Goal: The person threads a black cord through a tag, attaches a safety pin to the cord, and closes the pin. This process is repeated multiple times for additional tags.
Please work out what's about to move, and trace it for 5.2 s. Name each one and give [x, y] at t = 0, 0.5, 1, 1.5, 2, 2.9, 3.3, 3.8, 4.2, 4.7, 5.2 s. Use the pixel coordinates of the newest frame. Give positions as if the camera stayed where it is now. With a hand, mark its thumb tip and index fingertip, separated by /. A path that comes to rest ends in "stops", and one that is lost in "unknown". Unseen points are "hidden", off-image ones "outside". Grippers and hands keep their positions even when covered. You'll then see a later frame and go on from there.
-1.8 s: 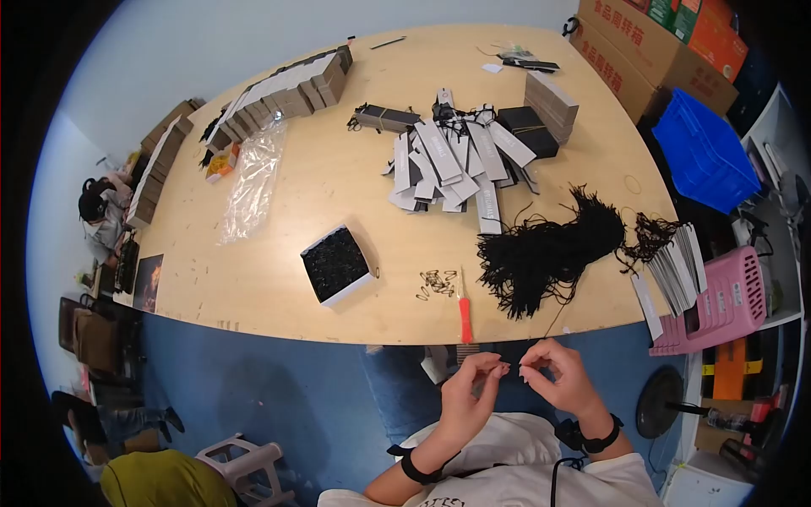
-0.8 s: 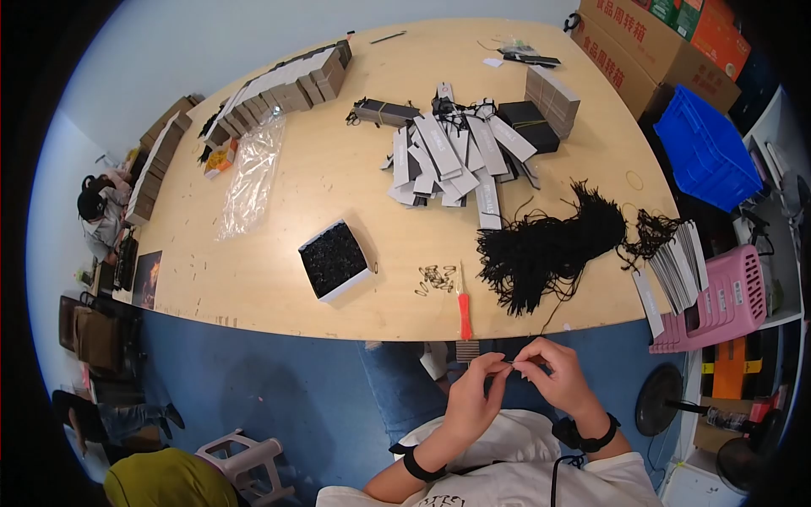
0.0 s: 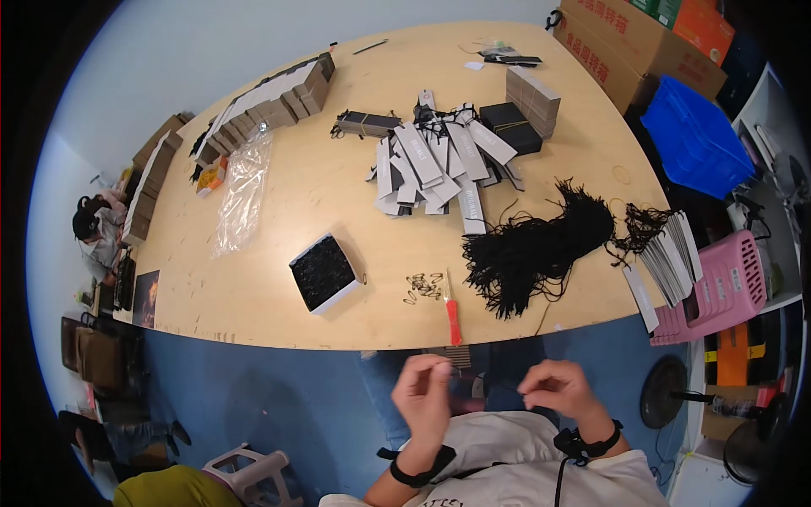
black cord: [494, 378] [517, 358] [512, 386] [517, 390] [524, 402] [511, 416] [505, 396] [503, 397] [499, 392] [504, 394] [506, 395]
small black safety pin: [451, 368] [435, 366] hidden hidden hidden hidden hidden hidden hidden hidden hidden
left hand: [446, 362]/[445, 360] [427, 364]/[425, 363] [501, 388]/[505, 382] [512, 398]/[515, 392] [519, 408]/[524, 401] [510, 418]/[512, 415] [492, 406]/[490, 392] [491, 402]/[494, 401] [492, 393]/[498, 385] [497, 402]/[500, 398] [498, 402]/[500, 398]
right hand: [524, 401]/[522, 386] [576, 353]/[571, 358] [516, 396]/[537, 398] [522, 400]/[528, 391] [528, 401]/[528, 394] [515, 416]/[514, 409] [515, 393]/[521, 386] [513, 394]/[519, 387] [503, 400]/[508, 394] [509, 398]/[512, 393] [514, 394]/[511, 385]

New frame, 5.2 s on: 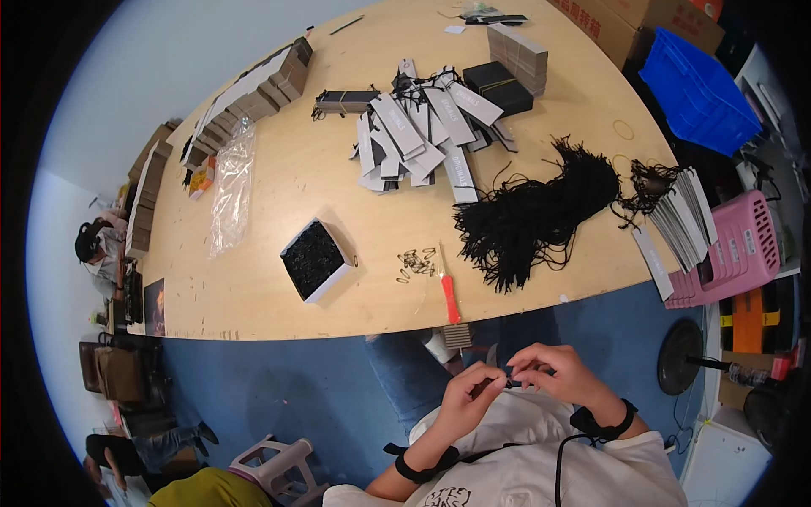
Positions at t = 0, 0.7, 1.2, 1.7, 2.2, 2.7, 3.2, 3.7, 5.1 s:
right hand: [519, 374]/[516, 365] [514, 379]/[516, 372] [516, 380]/[520, 373] [518, 385]/[520, 376] [522, 383]/[518, 375] [522, 385]/[519, 381] [522, 386]/[524, 385] stops

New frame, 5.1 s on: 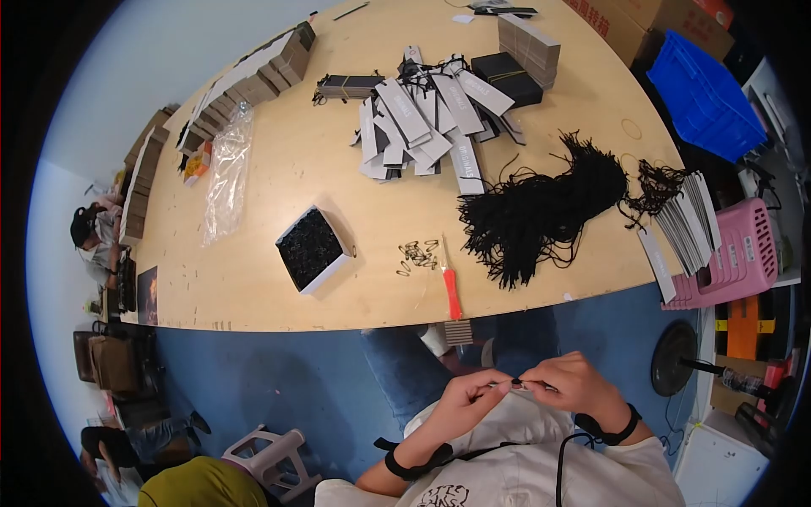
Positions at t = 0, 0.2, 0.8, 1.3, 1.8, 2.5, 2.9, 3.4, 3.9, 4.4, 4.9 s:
black cord: [517, 382] [512, 381] [514, 382] [523, 388] [499, 371] [508, 356] [513, 350] [510, 343] [511, 340] stops
small black safety pin: hidden hidden hidden hidden [469, 373] [461, 361] [470, 358] [460, 352] stops
left hand: [508, 386]/[518, 385] [504, 380]/[509, 373] [506, 392]/[509, 383] [510, 398]/[514, 397] [464, 374]/[464, 376] [457, 363]/[452, 365] [465, 360]/[462, 360] [456, 355]/[455, 354] [457, 353]/[456, 352] [449, 352]/[447, 351] [451, 351]/[449, 346]
right hand: [529, 383]/[528, 379] [525, 383]/[524, 379] [524, 385]/[526, 378] [519, 402]/[519, 391] [530, 372]/[533, 367] [548, 357]/[552, 352] [556, 348]/[563, 344] [549, 341]/[554, 335] [546, 338]/[548, 331] [540, 335]/[545, 329] [538, 334]/[542, 329]

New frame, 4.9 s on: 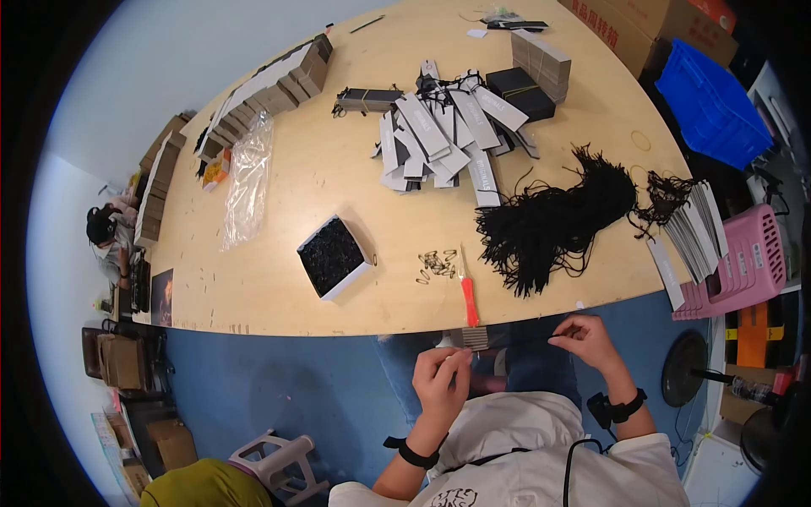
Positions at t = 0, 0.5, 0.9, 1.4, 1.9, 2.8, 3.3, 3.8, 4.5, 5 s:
black cord: [520, 343] [521, 345] [522, 347] [522, 350] [521, 359] [507, 380] [506, 374] [506, 370] [518, 379] [517, 380]
white and black paper tag: [501, 363] [502, 364] [503, 366] [503, 368] [502, 368] [480, 368] [496, 361] stops
small black safety pin: [473, 352] [476, 353] [477, 356] [475, 364] [493, 366] hidden hidden hidden hidden hidden
left hand: [467, 356]/[465, 351] [470, 356]/[461, 355] [470, 361]/[462, 359] [471, 364]/[464, 363] [487, 369]/[478, 366] [498, 389]/[498, 387] [499, 385]/[498, 384] [498, 384]/[496, 383] [507, 385]/[502, 379] [502, 392]/[502, 391]
right hand: [551, 341]/[554, 337] [550, 343]/[554, 338] [550, 344]/[553, 340] [549, 348]/[553, 343] [541, 359]/[539, 350] [512, 386]/[511, 376] [513, 377]/[509, 365] [514, 375]/[513, 367] [518, 375]/[518, 372] [524, 383]/[521, 378]

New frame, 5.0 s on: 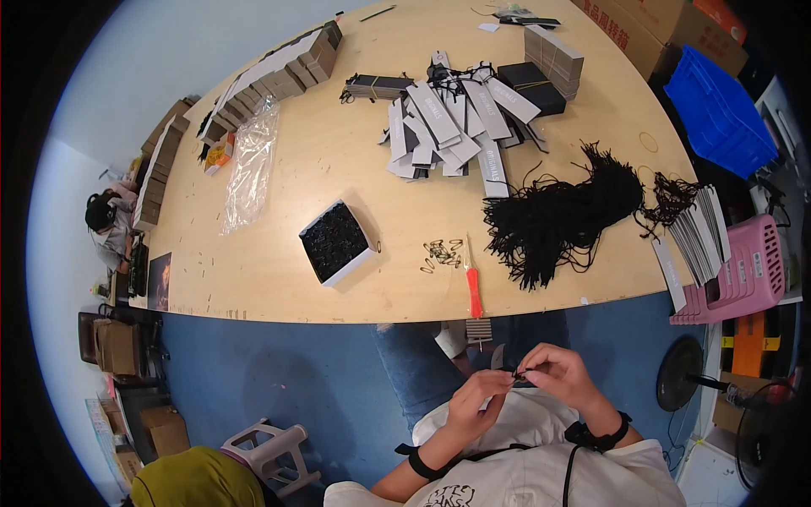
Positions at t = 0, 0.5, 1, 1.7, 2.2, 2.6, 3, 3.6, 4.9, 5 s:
black cord: [520, 374] [527, 387] [535, 388] [540, 383] [542, 377] [546, 378] [506, 358] [648, 229] hidden hidden
white and black paper tag: [498, 359] [506, 373] [510, 371] [509, 380] [527, 402] [543, 404] [532, 370] [669, 254] [672, 274] [672, 274]
left hand: [503, 386]/[505, 385] [511, 402]/[518, 402] [514, 409]/[521, 406] [513, 407]/[522, 403] [521, 386]/[528, 371] [534, 392]/[544, 370] [516, 371]/[506, 352] [406, 332]/[399, 320] [414, 282]/[409, 279] [413, 282]/[409, 281]
right hand: [527, 377]/[524, 372] [536, 389]/[540, 380] [540, 383]/[542, 376] [551, 372]/[552, 367] [560, 358]/[556, 351] [553, 345]/[548, 333] [539, 392]/[548, 355] [663, 273]/[681, 253] [575, 270]/[579, 264] [591, 270]/[595, 265]

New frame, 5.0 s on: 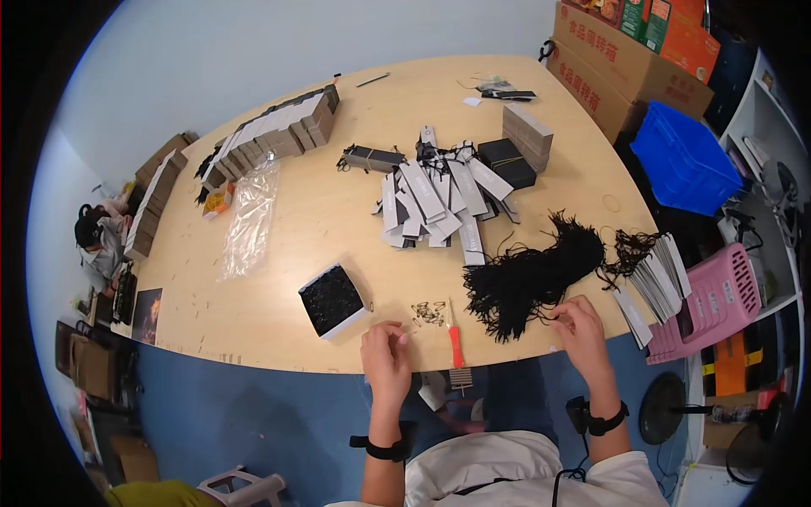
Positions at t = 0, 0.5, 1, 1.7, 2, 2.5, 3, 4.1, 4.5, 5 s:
black cord: [547, 316] [538, 321] [541, 327] [533, 321] [526, 338] [520, 349] [520, 352] [523, 359] [491, 396] [547, 380]
small black safety pin: [405, 330] [408, 331] [443, 359] [460, 360] [476, 370] [482, 374] [488, 376] [492, 391] [428, 375] [459, 398]
left hand: [403, 337]/[400, 336] [404, 337]/[401, 336] [437, 360]/[435, 358] [454, 366]/[454, 360] [470, 373]/[468, 367] [475, 378]/[472, 371] [482, 379]/[478, 372] [487, 393]/[487, 387] [424, 375]/[423, 377] [452, 395]/[453, 395]
right hand: [556, 321]/[560, 316] [537, 329]/[543, 325] [545, 339]/[543, 329] [528, 345]/[532, 339] [509, 367]/[515, 363] [497, 381]/[504, 376] [497, 384]/[501, 378] [497, 393]/[506, 386] [545, 413]/[547, 403] [552, 376]/[548, 383]

